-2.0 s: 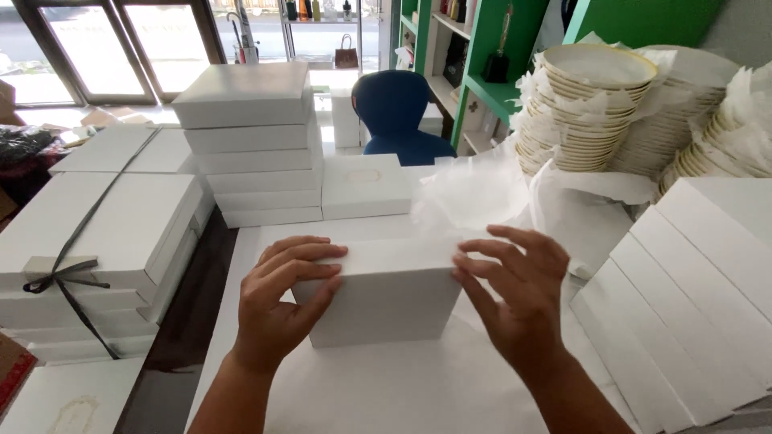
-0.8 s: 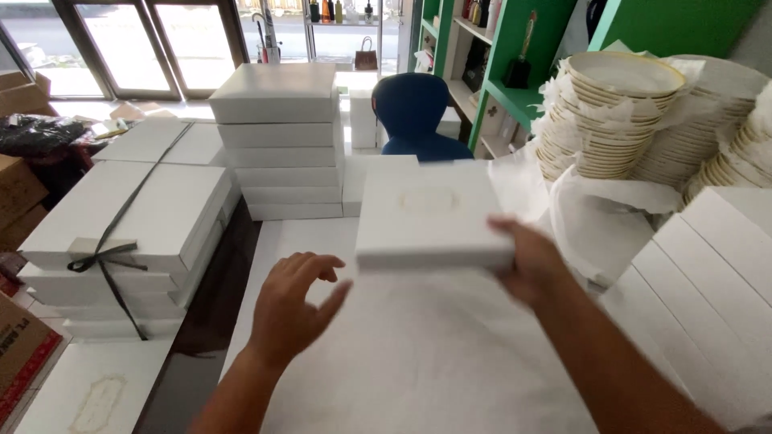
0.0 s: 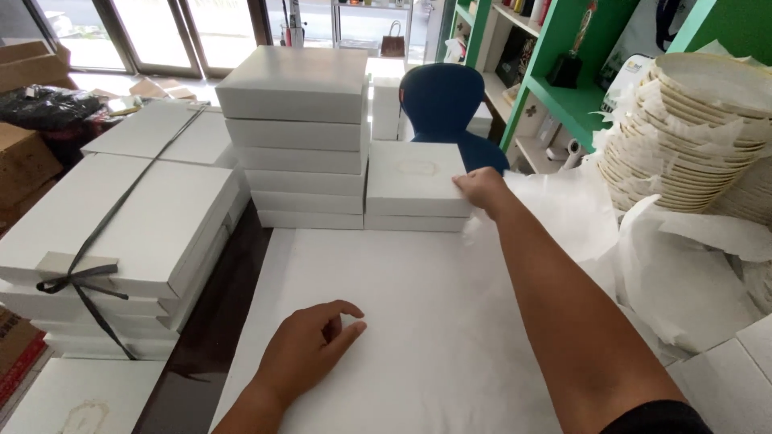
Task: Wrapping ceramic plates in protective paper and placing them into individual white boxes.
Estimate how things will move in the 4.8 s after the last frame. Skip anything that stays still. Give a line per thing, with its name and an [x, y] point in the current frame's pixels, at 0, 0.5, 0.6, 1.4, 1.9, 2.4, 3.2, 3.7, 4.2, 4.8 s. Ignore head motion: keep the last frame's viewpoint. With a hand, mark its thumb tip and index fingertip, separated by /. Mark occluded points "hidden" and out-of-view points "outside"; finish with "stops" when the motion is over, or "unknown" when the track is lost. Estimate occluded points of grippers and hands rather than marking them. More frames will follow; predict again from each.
yellow-rimmed white plate: hidden hidden hidden hidden hidden hidden [403, 433] [394, 433] outside [397, 417]
thin translucent paper sheet: hidden hidden hidden hidden hidden hidden [577, 393] [564, 391] outside [407, 405]
large crumpled white wrapping paper: [694, 271] [694, 271] [694, 271] [694, 271] [695, 265] [703, 245] [689, 301] stops
left hand: [358, 326]/[360, 326] [358, 331]/[360, 330] [359, 331]/[361, 328] [356, 335]/[361, 336] [354, 337]/[360, 342] [353, 337]/[359, 341] [354, 355]/[357, 358] [342, 354]/[348, 360] [332, 324]/[339, 348] [346, 348]/[337, 349]
right hand: [452, 176]/[463, 184] [450, 178]/[456, 194] [455, 182]/[457, 190] [606, 301]/[597, 295] [627, 285]/[629, 289] [645, 263]/[652, 266] outside [567, 404]/[558, 369] outside [468, 328]/[471, 287]

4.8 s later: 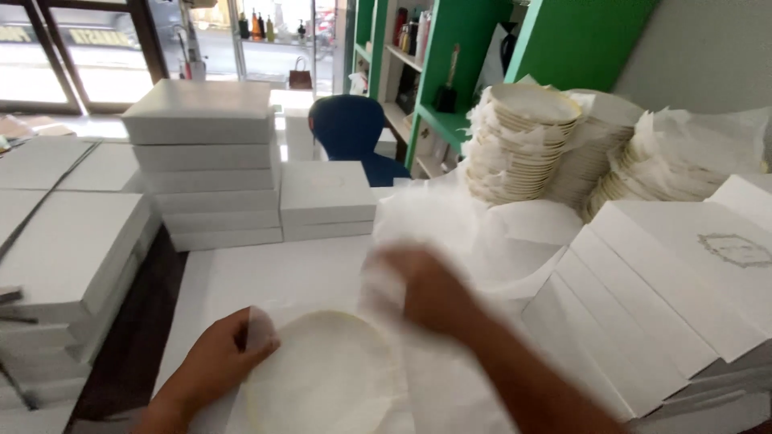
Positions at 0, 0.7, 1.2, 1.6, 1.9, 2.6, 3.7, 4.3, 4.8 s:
yellow-rimmed white plate: [323, 376] [327, 347] [324, 355] [321, 369] [318, 376] [295, 433] hidden hidden hidden
yellow-rimmed white plate: [534, 104] [539, 102] [533, 82] [532, 28] [396, 124] [319, 361] [336, 381] [340, 384] [347, 383]
thin translucent paper sheet: [332, 368] [333, 336] [329, 346] [325, 362] [322, 373] outside [412, 409] [417, 411] hidden
left hand: [275, 342]/[267, 344] [265, 320]/[259, 337] [270, 319]/[256, 344] [276, 340]/[252, 346] [269, 321]/[248, 343] [267, 323]/[243, 348] [266, 369]/[233, 370] [272, 369]/[234, 366] [278, 367]/[250, 377]
right hand: [374, 293]/[373, 263] [512, 108]/[514, 108] [555, 58]/[553, 68] outside/[585, 2] [461, 104]/[460, 126] [325, 428]/[337, 421] [391, 359]/[400, 374] [396, 364]/[417, 373] [401, 362]/[404, 373]

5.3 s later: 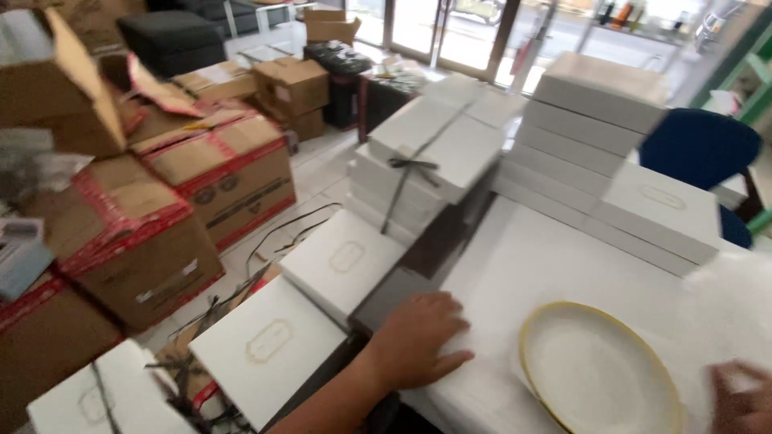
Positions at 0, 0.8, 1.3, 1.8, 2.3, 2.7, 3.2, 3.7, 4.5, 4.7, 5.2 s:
white box with gold emblem: [345, 263] [330, 257] [337, 204] [597, 139] [708, 267] [649, 267] [623, 285] [630, 291] [638, 283] [641, 282] [649, 298]
right hand: [716, 377]/[728, 405] [325, 295]/[323, 255] [362, 233]/[313, 208] [637, 215]/outside [717, 301]/outside [751, 303]/outside [662, 329]/[699, 301] [652, 328]/[688, 299] [668, 320]/[681, 295] [668, 331]/[718, 292] [735, 308]/[746, 309]

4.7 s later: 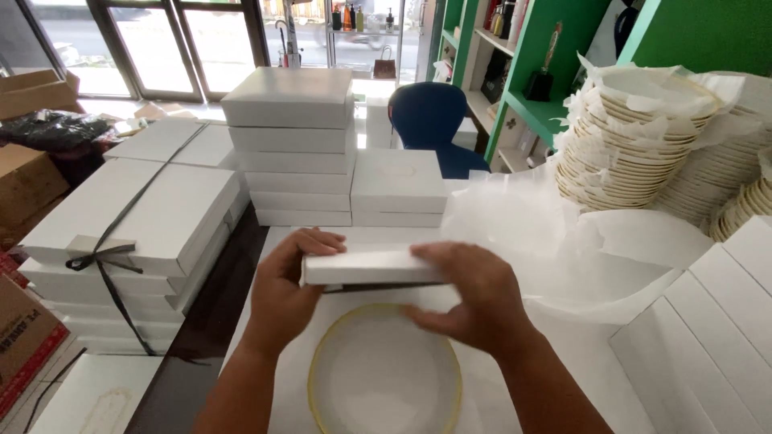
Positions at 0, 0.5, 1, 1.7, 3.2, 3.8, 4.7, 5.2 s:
white box with gold emblem: [376, 265] [393, 274] [384, 270] [374, 252] [392, 262] [395, 249] [396, 243] [403, 266]
yellow-rimmed white plate: [385, 374] [385, 374] [385, 374] [385, 374] [385, 374] [385, 374] [424, 370] [447, 379]
left hand: [337, 266]/[334, 262] [334, 265]/[330, 280] [322, 254]/[330, 271] [292, 234]/[306, 244] [297, 272]/[322, 284] [323, 288]/[359, 243] [330, 285]/[358, 233] [359, 313]/[390, 265]
right hand: [404, 304]/[414, 251] [436, 256]/[446, 250] [434, 245]/[448, 255] [460, 246]/[451, 238] [471, 227]/[462, 240] [488, 273]/[507, 292] [469, 387]/[500, 404] [505, 412]/[495, 404]

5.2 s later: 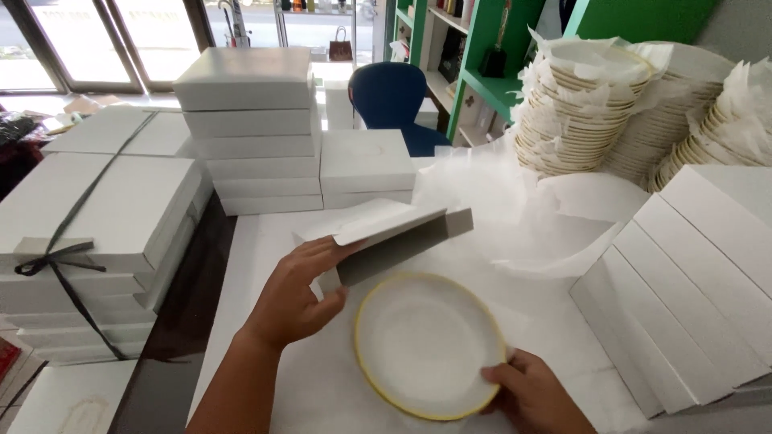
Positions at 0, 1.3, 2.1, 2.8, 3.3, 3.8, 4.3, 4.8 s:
white box with gold emblem: [380, 241] [408, 266] [427, 267] [384, 271] [382, 276] [386, 278] [386, 273] [393, 269]
yellow-rimmed white plate: [428, 346] [512, 296] [538, 293] [391, 218] [364, 225] [370, 242] [382, 237] [402, 232]
left hand: [341, 290]/[366, 241] [462, 400]/[466, 346] [407, 308]/[447, 296] [352, 273]/[335, 253] [353, 277]/[337, 256] [361, 281]/[343, 257] [361, 272]/[304, 215] [350, 267]/[331, 234]
right hand: [483, 368]/[474, 363] [486, 303]/[468, 303] [506, 296]/[486, 285] [430, 257]/[436, 232] [377, 238]/[374, 202] [380, 253]/[387, 224] [389, 208]/[392, 200] [465, 237]/[482, 207]

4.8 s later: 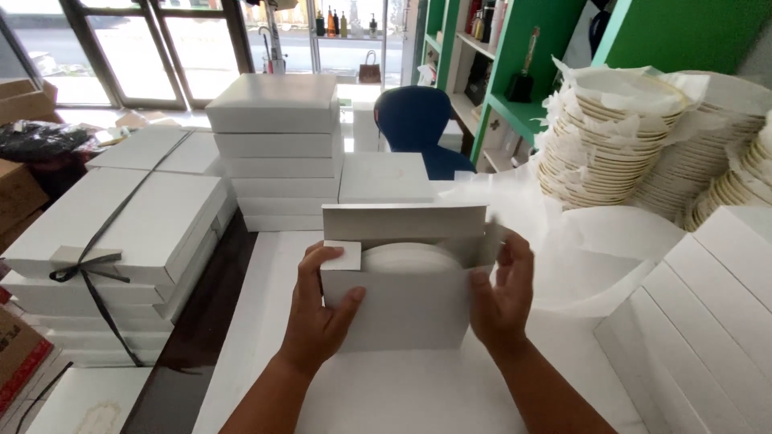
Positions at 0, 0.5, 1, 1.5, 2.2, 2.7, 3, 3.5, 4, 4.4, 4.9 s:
white box with gold emblem: [401, 293] [403, 295] [405, 299] [408, 299] [402, 302] [394, 300] [403, 304] [407, 390] [439, 274] [420, 145] [386, 166]
left hand: [357, 288]/[341, 254] [339, 275]/[323, 255] [327, 272]/[342, 270] [357, 291]/[342, 272] [385, 303]/[368, 284] [386, 285]/[375, 282] [389, 301]/[376, 293] outside [380, 410]/[371, 367] [359, 317]/[359, 318] [365, 329]/[368, 328]
right hand: [476, 264]/[496, 234] [477, 256]/[503, 218] [495, 265]/[490, 260] [506, 270]/[486, 263] [446, 290]/[455, 282] [423, 283]/[430, 290] [470, 299]/[481, 273] [499, 409]/[469, 410] [516, 312]/[502, 297] [467, 143]/[471, 143] [419, 158]/[427, 166]

